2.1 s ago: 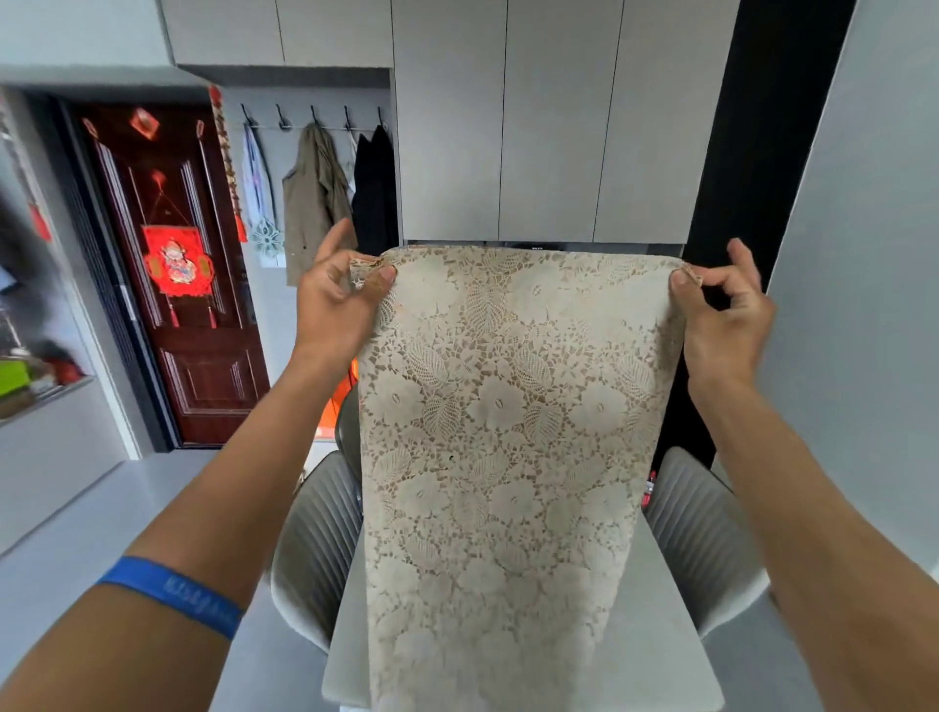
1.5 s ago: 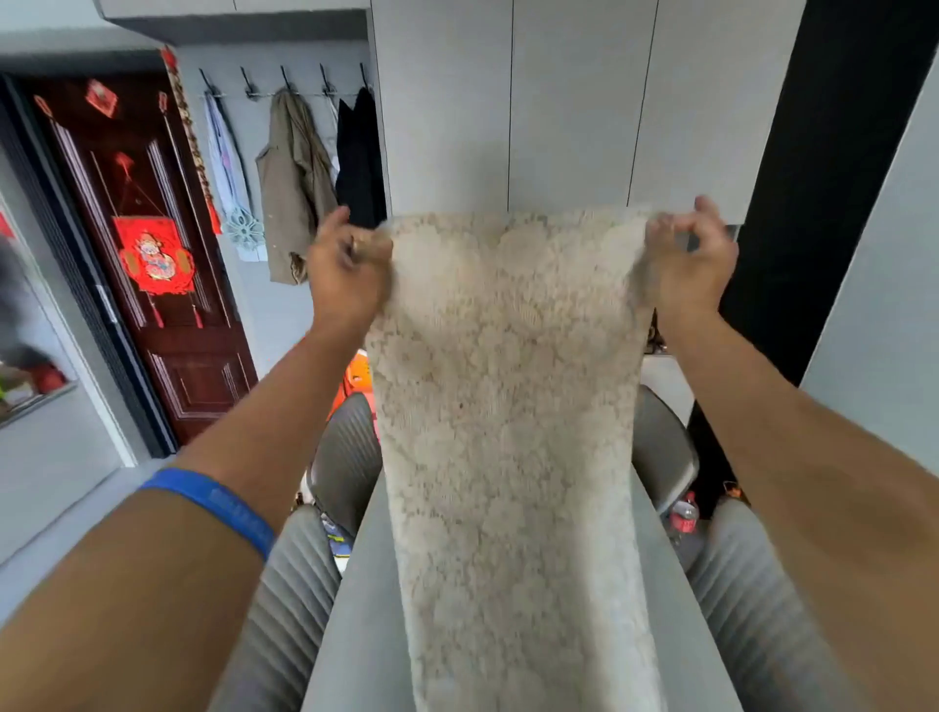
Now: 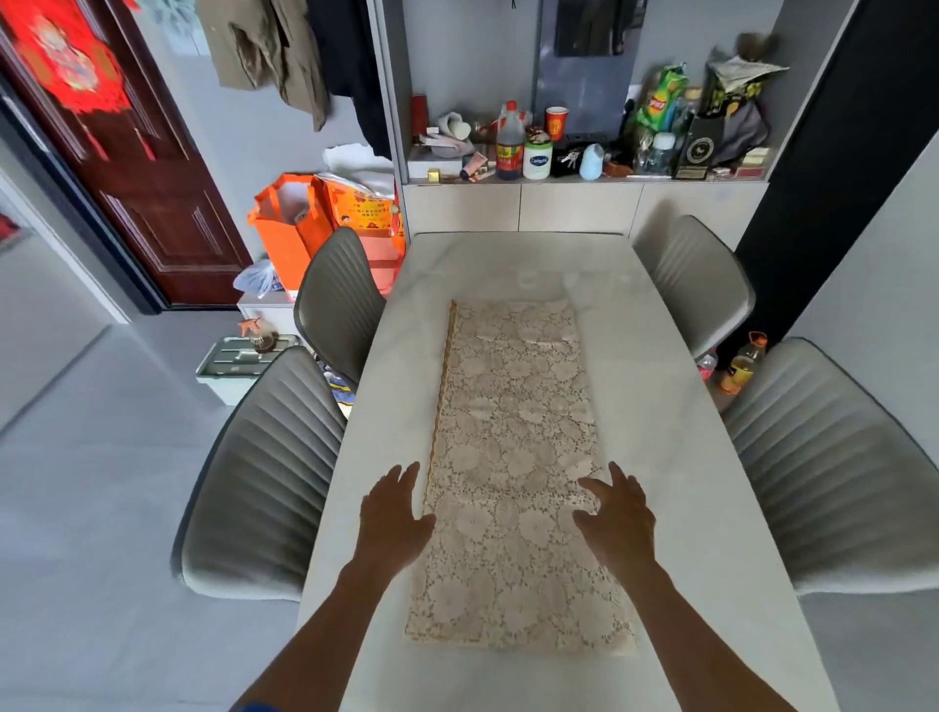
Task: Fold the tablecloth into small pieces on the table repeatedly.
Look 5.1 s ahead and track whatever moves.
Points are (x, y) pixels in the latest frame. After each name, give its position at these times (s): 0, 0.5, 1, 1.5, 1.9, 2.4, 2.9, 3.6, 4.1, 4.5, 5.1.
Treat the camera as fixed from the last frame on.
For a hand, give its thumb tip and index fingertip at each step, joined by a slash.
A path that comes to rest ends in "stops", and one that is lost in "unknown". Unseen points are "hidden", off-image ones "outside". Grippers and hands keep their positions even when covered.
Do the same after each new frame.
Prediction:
cream lace tablecloth: (516, 455) (510, 419) (512, 394) (514, 395) (513, 394) (509, 430) (518, 446) (522, 444) (509, 432) stops
left hand: (432, 507)/(412, 458) (453, 406)/(450, 393) (452, 374)/(448, 360) (458, 364)/(446, 359) (444, 358)/(444, 362) (461, 446)/(463, 425) (432, 576)/(427, 553) (405, 580)/(428, 554) (430, 485)/(428, 496) (474, 536)/(469, 509) (478, 488)/(467, 463)
right hand: (577, 511)/(576, 477) (513, 422)/(513, 398) (478, 409)/(493, 384) (478, 411)/(493, 387) (479, 410)/(493, 388) (504, 475)/(513, 450) (592, 597)/(608, 576) (636, 536)/(621, 526) (597, 469)/(595, 479) (601, 513)/(611, 503) (556, 480)/(563, 453)

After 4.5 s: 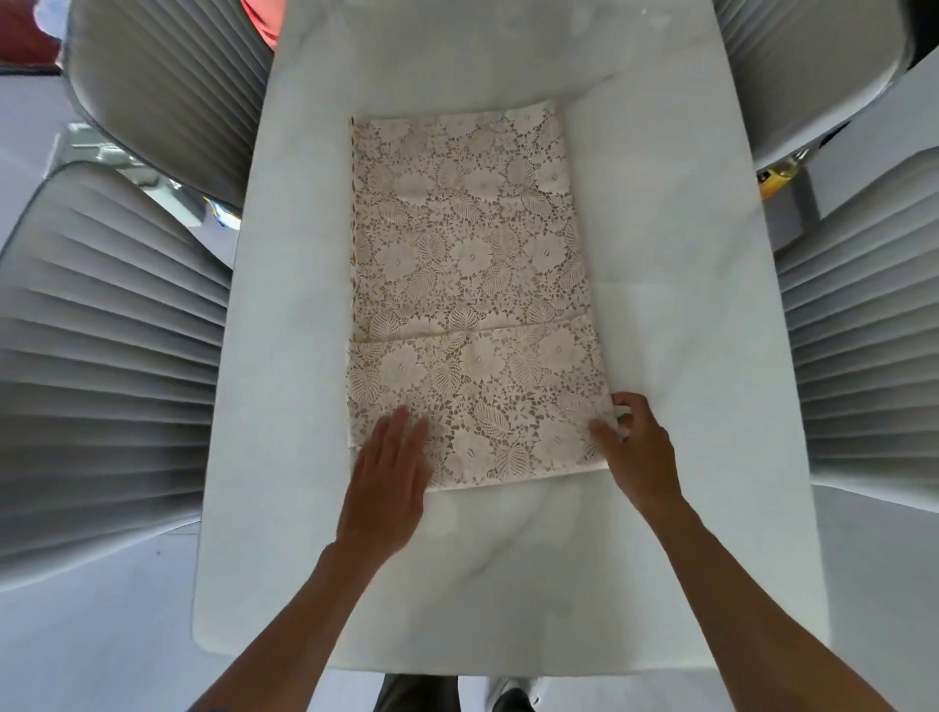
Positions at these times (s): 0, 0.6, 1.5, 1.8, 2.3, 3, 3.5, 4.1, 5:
cream lace tablecloth: (472, 297) (476, 300) (481, 315) (483, 314) (488, 481) (468, 422) (467, 434) (465, 436) (463, 474)
left hand: (419, 462)/(414, 421) (427, 390)/(410, 351) (431, 499)/(436, 428) (407, 498)/(418, 446) (351, 614)/(363, 618) (357, 501)/(337, 475) (338, 543)/(332, 545) (389, 632)/(397, 538) (339, 502)/(347, 503)
right hand: (594, 422)/(609, 407) (536, 374)/(550, 334) (562, 495)/(584, 435) (605, 481)/(589, 431) (638, 604)/(666, 631) (591, 447)/(578, 420) (581, 450)/(590, 442) (593, 590)/(570, 522) (626, 490)/(610, 415)

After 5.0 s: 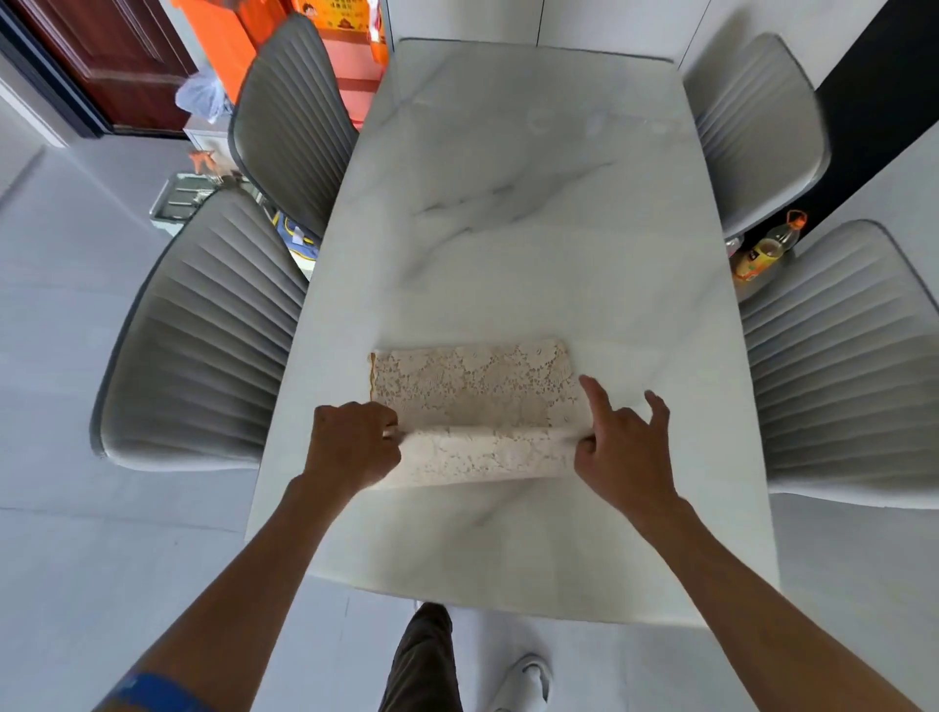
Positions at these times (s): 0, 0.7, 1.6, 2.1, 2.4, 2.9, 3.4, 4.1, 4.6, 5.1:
cream lace tablecloth: (477, 415) (472, 397) (583, 398) (569, 340) (542, 421) (529, 419) (535, 422) (524, 437) (519, 432) (518, 427)
left hand: (384, 428)/(388, 433) (409, 374)/(433, 342) (550, 317)/(544, 301) (489, 438)/(512, 423) (481, 501)/(485, 453) (497, 544)/(489, 471) (485, 546)/(496, 510) (477, 501)/(468, 485) (476, 472)/(465, 481) (455, 437)/(459, 466)
right hand: (598, 436)/(588, 379) (555, 385)/(586, 373) (666, 342)/(675, 342) (640, 436)/(612, 417) (588, 515)/(572, 482) (563, 556)/(567, 478) (582, 525)/(584, 523) (583, 513)/(588, 513) (580, 470)/(587, 497) (532, 482)/(539, 445)

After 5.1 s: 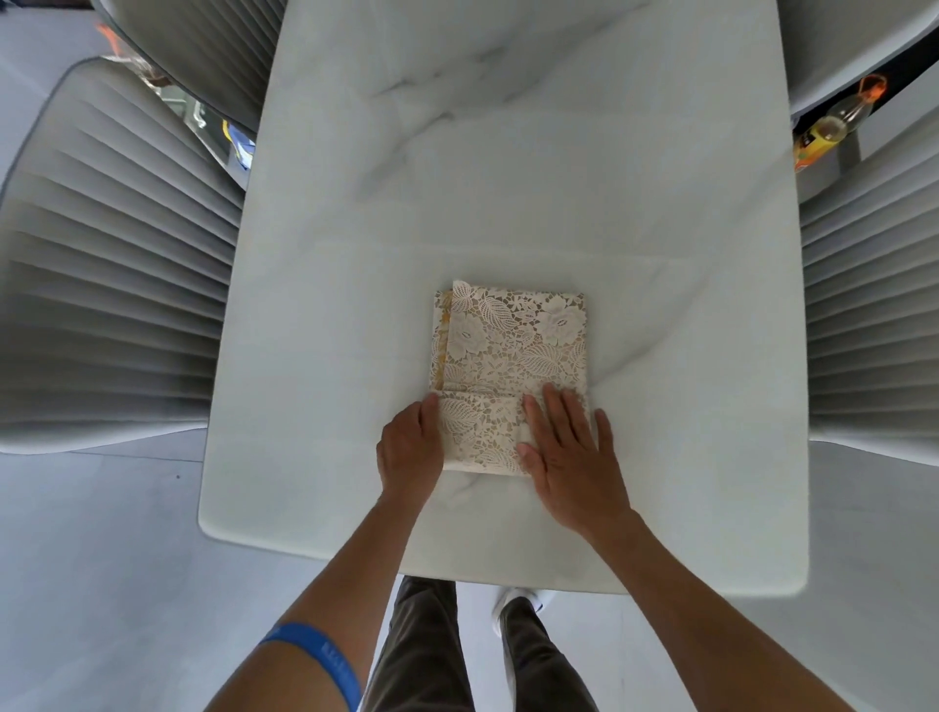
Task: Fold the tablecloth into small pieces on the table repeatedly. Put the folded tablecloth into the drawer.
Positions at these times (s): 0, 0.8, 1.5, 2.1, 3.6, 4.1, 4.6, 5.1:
cream lace tablecloth: (509, 379) (508, 365) (502, 323) (502, 320) (476, 377) outside hidden hidden
left hand: (432, 393)/(437, 427) (405, 434)/(458, 377) (437, 335)/(433, 365) (440, 320)/(425, 319) (438, 390)/(446, 327) outside unknown
right hand: (526, 443)/(535, 397) (563, 410)/(551, 393) (552, 305)/(574, 254) (490, 321)/(498, 279) (454, 404)/(482, 322) outside unknown

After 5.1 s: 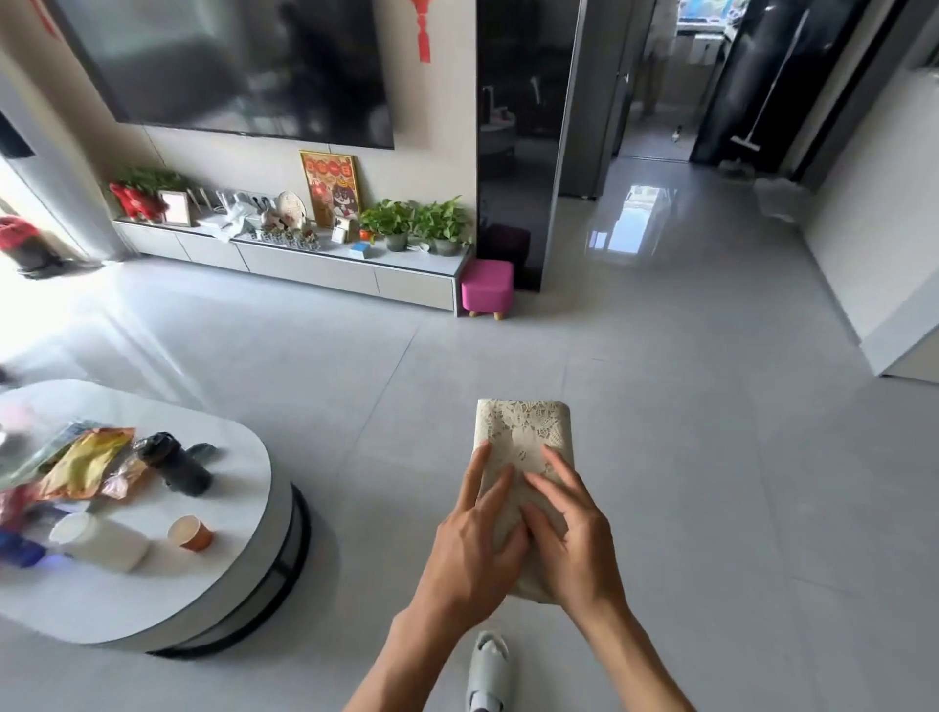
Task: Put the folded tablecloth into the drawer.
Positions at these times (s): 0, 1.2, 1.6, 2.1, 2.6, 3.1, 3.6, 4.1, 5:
cream lace tablecloth: (522, 487) (365, 150) (361, 173) (370, 261) (380, 295) (380, 270) (386, 266) (392, 268) (401, 289)
left hand: (511, 506)/(512, 453) (373, 177)/(359, 176) (365, 197)/(365, 202) (374, 274)/(375, 274) (384, 309)/(385, 307) (390, 281)/(392, 282) (393, 269)/(397, 272) (392, 274)/(396, 275) (395, 297)/(402, 289)
right hand: (522, 491)/(515, 458) (384, 189)/(383, 177) (370, 193)/(376, 198) (404, 269)/(399, 278) (418, 296)/(420, 301) (407, 298)/(402, 298) (408, 285)/(408, 293) (416, 285)/(418, 286) (415, 306)/(419, 295)

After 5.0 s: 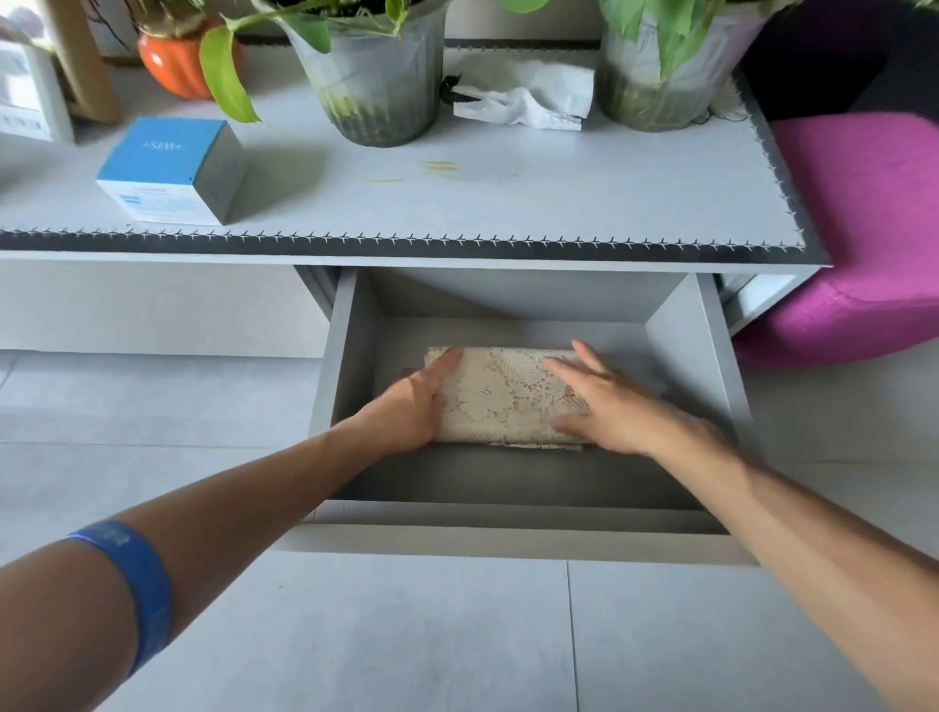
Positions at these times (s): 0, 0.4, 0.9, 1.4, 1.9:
cream lace tablecloth: (514, 396) (515, 402) (508, 418) stops
grey cabinet drawer: (528, 462) (528, 462) (528, 462) (540, 446) (538, 364)
left hand: (441, 392)/(457, 339) (424, 411)/(454, 346) (456, 401)/(449, 352) (382, 541)/(475, 510) (395, 436)/(454, 392)
right hand: (555, 421)/(543, 351) (545, 409)/(541, 354) (550, 408)/(548, 337) (604, 511)/(555, 459) (648, 458)/(583, 403)

